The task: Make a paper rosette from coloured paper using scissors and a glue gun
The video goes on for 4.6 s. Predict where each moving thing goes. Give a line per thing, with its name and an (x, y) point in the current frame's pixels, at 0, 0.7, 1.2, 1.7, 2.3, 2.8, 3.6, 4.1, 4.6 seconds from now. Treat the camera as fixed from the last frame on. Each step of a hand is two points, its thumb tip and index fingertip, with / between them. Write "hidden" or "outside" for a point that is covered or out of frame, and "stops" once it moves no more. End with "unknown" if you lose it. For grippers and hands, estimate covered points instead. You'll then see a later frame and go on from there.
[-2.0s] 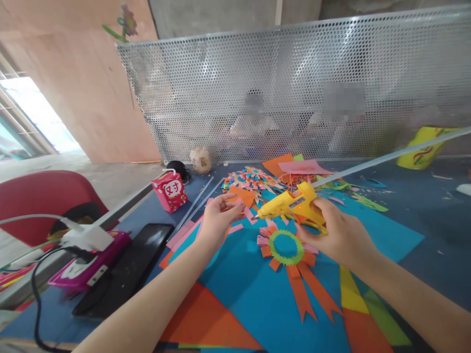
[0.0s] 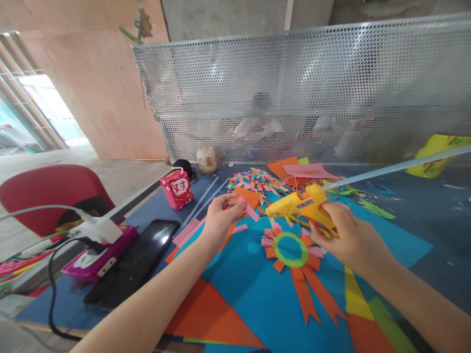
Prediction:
yellow hot glue gun: (303, 205) (303, 204) (350, 192) (357, 203) (367, 219) stops
paper rosette with orange tails: (290, 250) (290, 250) (290, 250) (290, 250) (289, 236) (294, 227) (295, 235) (292, 234) (291, 232)
short pink paper strip: (251, 212) (251, 210) (252, 210) (250, 208) (248, 207) (248, 208) (261, 210) (256, 212) (255, 213)
left hand: (245, 203)/(239, 196) (245, 201)/(239, 196) (248, 200)/(242, 197) (249, 200)/(243, 199) (248, 200)/(243, 200) (244, 201)/(240, 198) (261, 207)/(253, 201) (265, 213)/(258, 207) (268, 212)/(259, 209)
right hand: (314, 222)/(313, 209) (315, 221)/(313, 208) (342, 199)/(357, 200) (330, 206)/(340, 211) (304, 215)/(308, 218) (302, 214)/(312, 204) (304, 228)/(300, 211) (302, 227)/(299, 212) (300, 226)/(298, 211)

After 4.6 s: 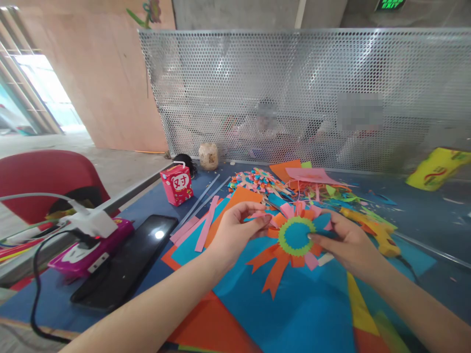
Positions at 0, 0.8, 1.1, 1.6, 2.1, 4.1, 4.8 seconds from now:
paper rosette with orange tails: (297, 237) (298, 236) (298, 237) (298, 236) (318, 229) (311, 222) (302, 231)
short pink paper strip: (261, 215) (263, 215) (264, 213) (263, 212) (271, 213) (277, 192) (265, 205)
left hand: (275, 216)/(265, 211) (276, 217)/(265, 210) (276, 215)/(267, 214) (277, 212)/(267, 216) (246, 190)/(261, 200) (279, 210)/(276, 199) (272, 207)/(270, 215)
right hand: (307, 232)/(304, 215) (306, 231)/(303, 215) (307, 231)/(304, 214) (307, 231)/(305, 214) (335, 242)/(331, 245) (322, 220)/(325, 216) (310, 228)/(308, 216)

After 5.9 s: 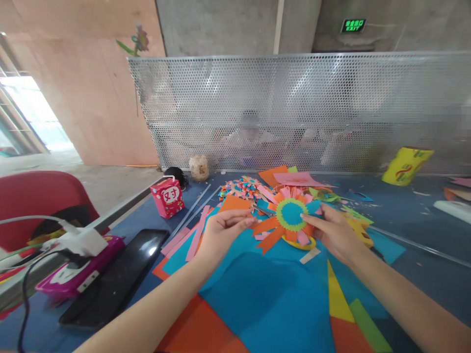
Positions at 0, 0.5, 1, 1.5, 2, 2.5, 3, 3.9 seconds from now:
yellow hot glue gun: (358, 228) (358, 228) (358, 228) (358, 228) (358, 228) (351, 222) (338, 215) (308, 199)
paper rosette with orange tails: (291, 215) (302, 205) (305, 205) (316, 212) (302, 244) (285, 225) (262, 209) (254, 207)
short pink paper strip: (267, 194) (280, 186) (283, 186) (298, 229) (322, 297) (316, 261) (290, 225) (281, 218)
left hand: (255, 219)/(251, 211) (312, 279)/(301, 292) outside (286, 216)/(301, 237) (282, 237)/(279, 232) (280, 235)/(277, 230) (259, 218)/(261, 218) (251, 215)/(253, 215)
right hand: (302, 214)/(313, 214) (313, 206)/(327, 210) (319, 206)/(326, 205) (323, 213)/(327, 208) (306, 232)/(308, 234) (335, 212)/(354, 225) unknown

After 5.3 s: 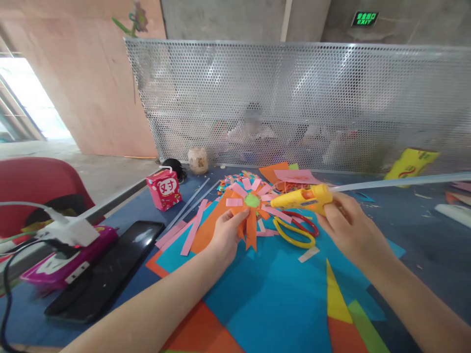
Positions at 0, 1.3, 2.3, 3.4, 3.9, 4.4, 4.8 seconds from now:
yellow hot glue gun: (309, 199) (338, 215) (358, 222) stops
paper rosette with orange tails: (252, 202) (249, 198) (279, 208) (284, 218) (286, 219) (286, 220) (282, 221)
short pink paper strip: (278, 214) (278, 210) (266, 173) hidden hidden hidden hidden
left hand: (250, 210)/(250, 209) (245, 208)/(246, 206) (223, 193)/(227, 196) (263, 223)/(274, 209) (260, 221)/(270, 217) (257, 222)/(272, 215) (261, 224)/(277, 213)
right hand: (326, 214)/(316, 209) (333, 209)/(348, 215) (289, 206)/(295, 201) (306, 230)/(297, 225) (313, 233)/(299, 229) (312, 233)/(297, 230) (305, 229)/(296, 227)

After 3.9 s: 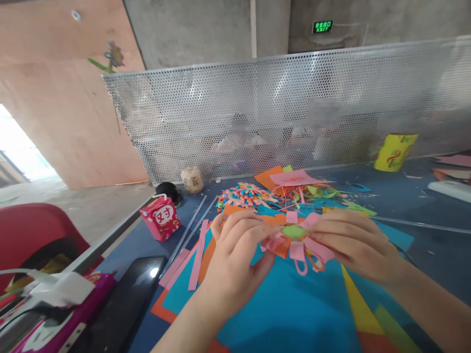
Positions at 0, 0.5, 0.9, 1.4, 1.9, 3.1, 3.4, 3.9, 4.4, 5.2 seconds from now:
paper rosette with orange tails: (294, 234) (294, 235) (289, 237) (284, 241) (281, 246) (286, 230) (285, 232) (299, 207) (339, 182) (331, 178)
left hand: (267, 242)/(276, 237) (264, 243)/(278, 234) (269, 244)/(283, 231) (266, 233)/(263, 214) (258, 218)/(251, 209) (263, 231)/(259, 219) (270, 237)/(259, 222) (249, 211)/(258, 217) (303, 233)/(304, 228) (338, 278)/(340, 256)
right hand: (324, 244)/(308, 243) (323, 245)/(307, 244) (315, 241)/(306, 242) (298, 237)/(299, 231) (291, 238)/(296, 231) (304, 251)/(297, 250) (306, 256)/(298, 253) (324, 212)/(322, 211) (349, 185)/(356, 189) (342, 180)/(343, 186)

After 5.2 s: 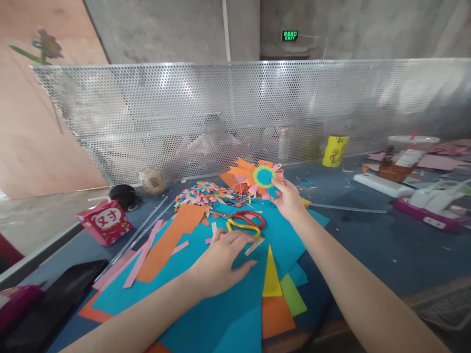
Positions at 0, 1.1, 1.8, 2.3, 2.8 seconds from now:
paper rosette with orange tails: (264, 176) (226, 237) (226, 238) (228, 215) (232, 209)
left hand: (253, 259)/(260, 242) (204, 225)/(208, 229) (205, 226)/(208, 227) (214, 256)/(219, 239) (216, 243)/(220, 237)
right hand: (270, 178)/(275, 182) (230, 226)/(233, 222) (228, 224)/(230, 220) (234, 206)/(234, 201) (238, 202)/(241, 199)

